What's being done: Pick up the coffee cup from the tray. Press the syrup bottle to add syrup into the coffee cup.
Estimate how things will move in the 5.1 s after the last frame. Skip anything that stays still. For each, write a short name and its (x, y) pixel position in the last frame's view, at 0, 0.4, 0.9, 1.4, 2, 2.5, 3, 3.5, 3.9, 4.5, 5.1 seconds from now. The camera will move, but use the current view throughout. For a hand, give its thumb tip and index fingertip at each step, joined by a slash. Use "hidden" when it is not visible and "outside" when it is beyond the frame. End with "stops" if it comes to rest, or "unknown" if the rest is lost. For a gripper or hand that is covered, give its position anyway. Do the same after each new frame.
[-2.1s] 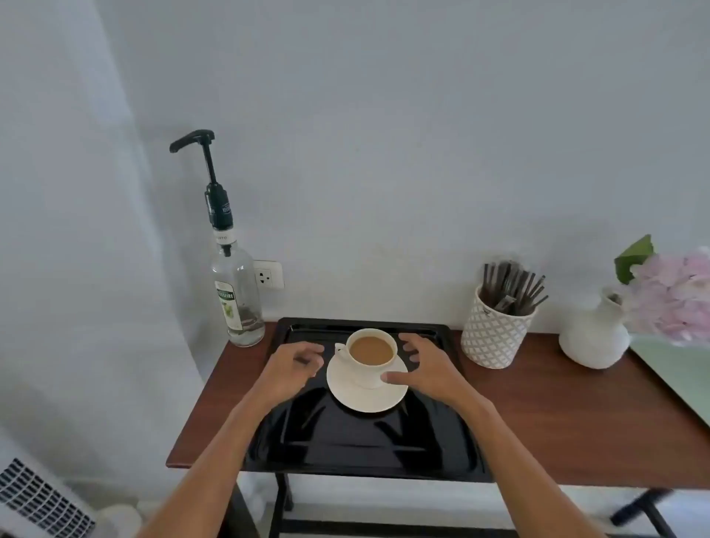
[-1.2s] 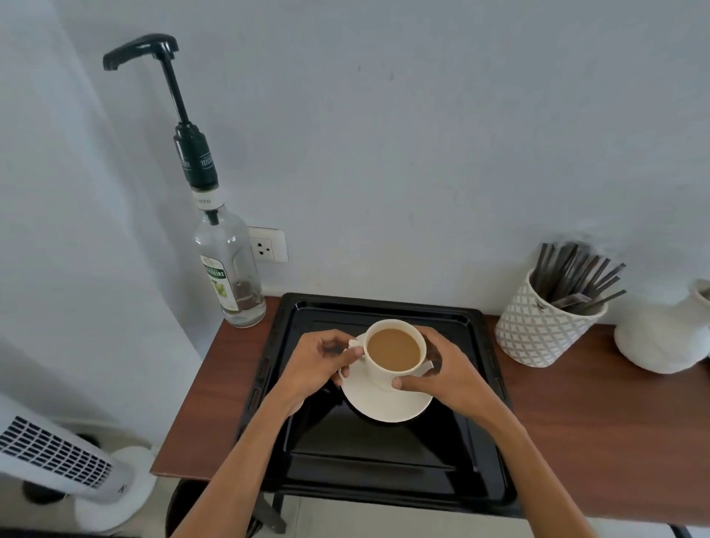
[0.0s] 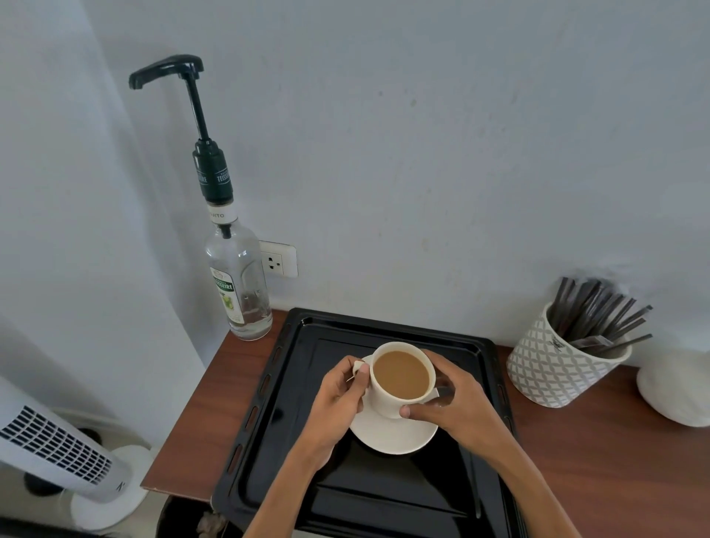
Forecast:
white coffee cup: (399, 379) (398, 376) (385, 372) (357, 370) (286, 363) (180, 285) (160, 203) (151, 169) (130, 135) (127, 132) (140, 146)
dark green syrup pump: (173, 67) (173, 67) (173, 67) (173, 67) (173, 67) (173, 67) (175, 70) (188, 85) (181, 83) stops
left hand: (368, 365)/(375, 381) (364, 358)/(369, 375) (346, 355)/(360, 373) (313, 356)/(327, 376) (235, 349)/(262, 348) (120, 264)/(150, 289) (97, 172)/(120, 205) (81, 138)/(114, 171) (55, 102)/(81, 142) (55, 99)/(83, 137) (68, 115)/(103, 141)
right hand: (397, 414)/(405, 354) (396, 409)/(403, 348) (384, 410)/(389, 345) (361, 411)/(362, 342) (316, 408)/(314, 319) (237, 150)/(244, 131) outside/(169, 54) (182, 68)/(156, 92) (188, 71)/(144, 91) (184, 71)/(142, 97) (185, 61)/(144, 88)

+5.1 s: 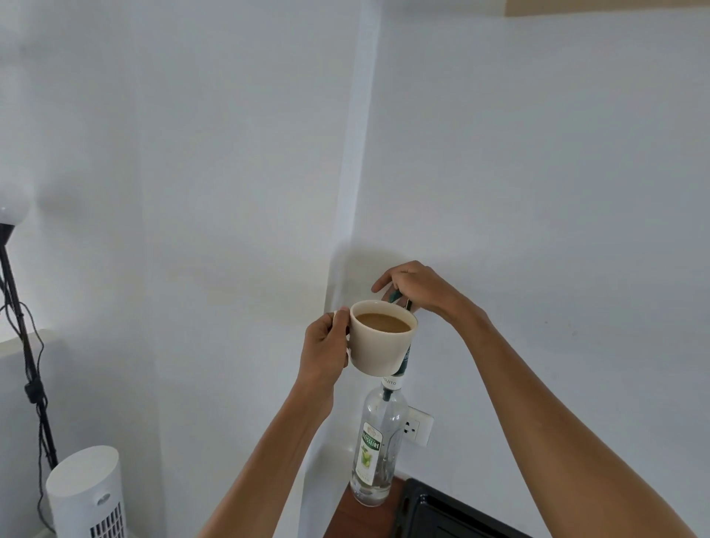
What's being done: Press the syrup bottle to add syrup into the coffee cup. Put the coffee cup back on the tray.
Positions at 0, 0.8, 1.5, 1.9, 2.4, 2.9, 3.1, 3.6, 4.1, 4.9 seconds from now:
white coffee cup: (380, 337) (378, 330) (379, 334) (381, 332) (379, 333) (382, 342) (383, 349) (408, 393) (483, 479) outside
left hand: (342, 310)/(356, 329) (340, 303)/(354, 326) (341, 307)/(357, 326) (343, 304)/(358, 325) (342, 306)/(359, 325) (344, 316)/(361, 332) (346, 321)/(365, 338) (370, 363)/(385, 382) (442, 435)/(460, 460) outside
right hand: (402, 279)/(375, 292) (400, 283)/(379, 300) (401, 279)/(377, 293) (401, 282)/(379, 297) (398, 284)/(383, 303) (398, 277)/(376, 292) (393, 262)/(380, 282) (462, 329)/(448, 332) (495, 507)/(501, 454) outside

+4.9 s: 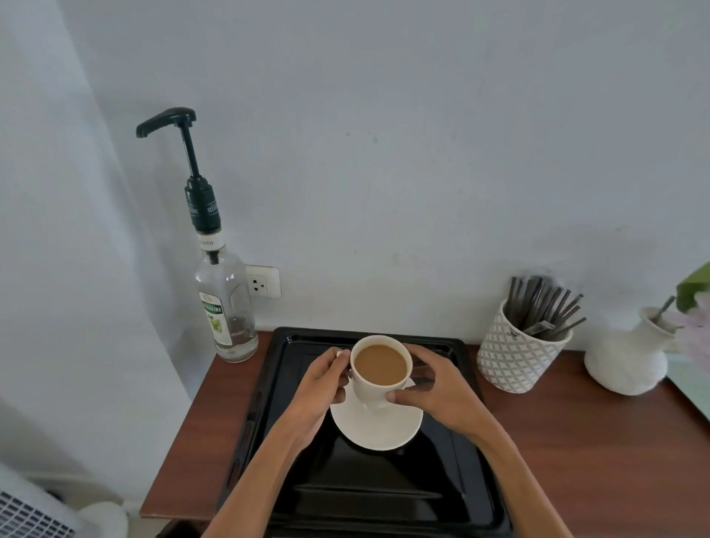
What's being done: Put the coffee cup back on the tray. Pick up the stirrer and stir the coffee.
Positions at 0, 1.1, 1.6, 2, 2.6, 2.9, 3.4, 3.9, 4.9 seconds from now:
white coffee cup: (379, 369) (381, 383) stops
brown stirrer: hidden hidden hidden hidden hidden (532, 314) (523, 295) (444, 305) (400, 347)
left hand: (349, 352)/(358, 366) (350, 365)/(362, 382) (351, 367)/(362, 382) (351, 368)/(362, 383) (350, 365)/(363, 381) (350, 366)/(364, 380) (350, 365)/(363, 381) stops
right hand: (385, 397)/(389, 347) (388, 411)/(393, 363) (455, 351)/(461, 319) (535, 314)/(529, 306) (536, 305)/(524, 311) (508, 319)/(519, 324) (526, 274)/(525, 275) (463, 268)/(463, 276) (403, 320)/(401, 343)

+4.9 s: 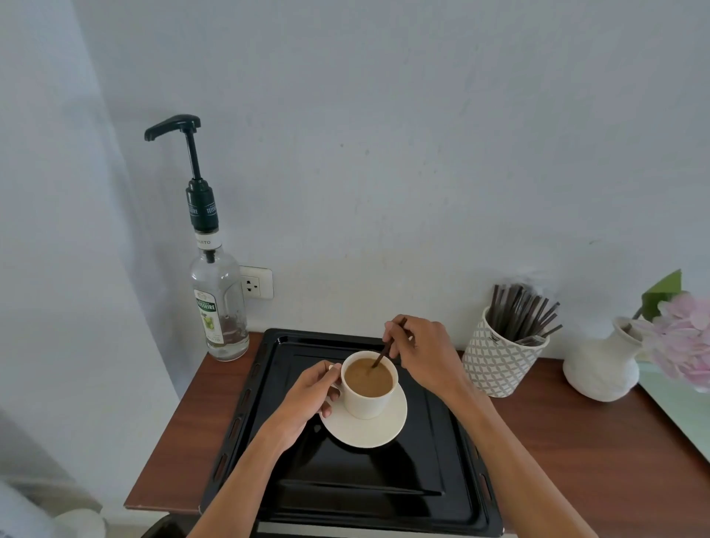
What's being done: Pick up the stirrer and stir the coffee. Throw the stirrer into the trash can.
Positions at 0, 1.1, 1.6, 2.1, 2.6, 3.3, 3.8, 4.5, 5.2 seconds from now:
white coffee cup: (368, 384) (367, 383) (368, 382) (367, 382) (367, 382) (366, 381) (366, 381) (365, 382) (353, 388)
brown stirrer: (386, 347) (401, 354) (402, 356) (402, 355) (402, 360) (397, 372) (397, 372) (392, 356) (389, 350)
left hand: (337, 366)/(346, 384) (338, 367)/(344, 385) (338, 365)/(345, 384) (339, 366)/(344, 386) (339, 367)/(345, 385) (339, 366)/(347, 382) (338, 366)/(346, 381) (337, 366)/(340, 370) (251, 371)/(253, 361)
right hand: (389, 321)/(387, 343) (408, 324)/(409, 350) (410, 326)/(411, 352) (411, 328)/(409, 353) (412, 331)/(411, 355) (411, 338)/(405, 366) (411, 339)/(406, 366) (403, 332)/(396, 354) (423, 327)/(399, 347)

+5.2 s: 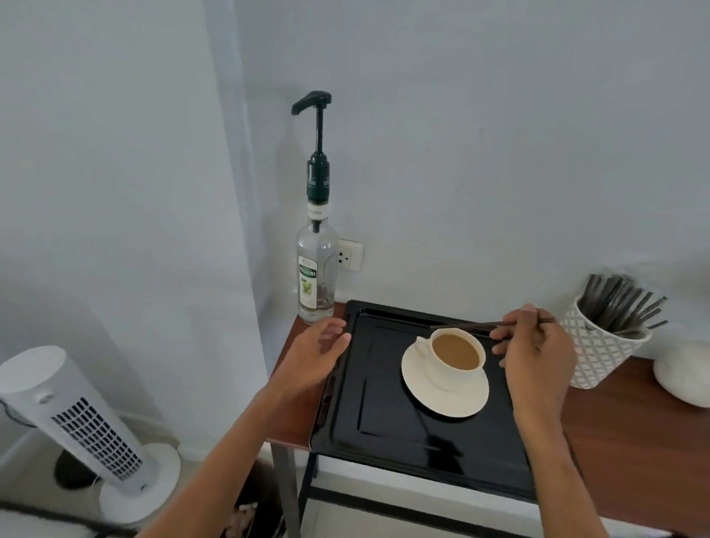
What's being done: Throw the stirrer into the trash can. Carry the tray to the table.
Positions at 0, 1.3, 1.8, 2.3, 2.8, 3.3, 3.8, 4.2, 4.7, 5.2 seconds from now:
brown stirrer: (494, 325) (205, 389) (240, 462) (246, 505) hidden hidden hidden hidden hidden hidden
left hand: (346, 335)/(345, 326) (205, 363)/(189, 317) (221, 379)/(194, 336) (223, 396)/(200, 358) (222, 401)/(205, 364) (206, 430)/(204, 387) (136, 436)/(139, 399) (128, 364)/(128, 323) (320, 401)/(317, 350) (363, 368)/(347, 335)
right hand: (532, 305)/(505, 322) (218, 382)/(207, 388) (251, 455)/(247, 459) (254, 497)/(251, 500) (257, 499)/(257, 499) (250, 484)/(255, 480) (182, 411)/(207, 408) (200, 338)/(236, 325) (382, 388)/(405, 363) (519, 390)/(538, 377)

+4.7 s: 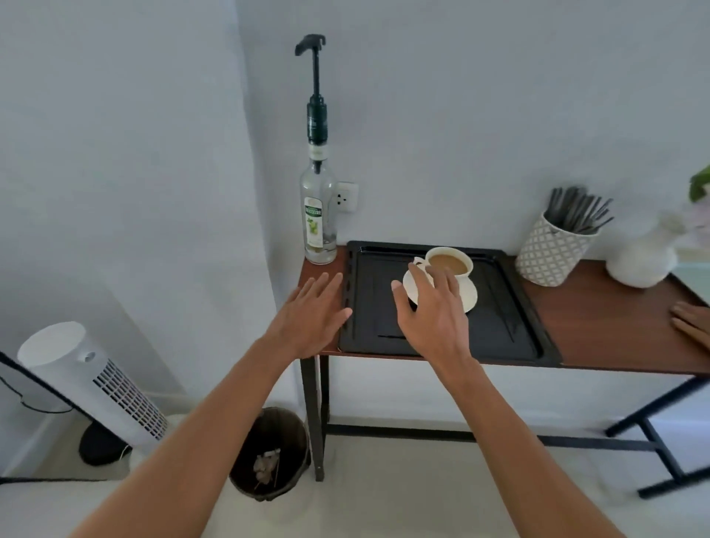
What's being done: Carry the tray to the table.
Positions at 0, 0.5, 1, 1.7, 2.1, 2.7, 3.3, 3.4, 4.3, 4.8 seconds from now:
white coffee cup: (448, 268) (448, 268) (448, 268) (447, 274) (449, 275) (448, 293) (351, 358) (319, 375) outside hidden
white saucer: (444, 291) (444, 291) (444, 291) (437, 299) (440, 301) (438, 317) (347, 379) (320, 394) outside outside
black tray: (442, 303) (442, 303) (426, 314) (428, 319) (431, 321) (430, 337) (342, 396) (318, 411) outside outside
left hand: (348, 306)/(338, 271) (375, 288)/(357, 265) (365, 282)/(350, 261) (358, 283)/(341, 264) (357, 284)/(340, 270) (343, 308)/(330, 293) (212, 437)/(188, 418) (172, 477)/(147, 457) unknown
right hand: (399, 284)/(413, 267) (505, 286)/(519, 276) (517, 297)/(525, 277) (520, 294)/(529, 278) (526, 296)/(535, 280) (535, 310)/(540, 290) (446, 336)/(442, 318) (417, 344)/(413, 323) outside outside

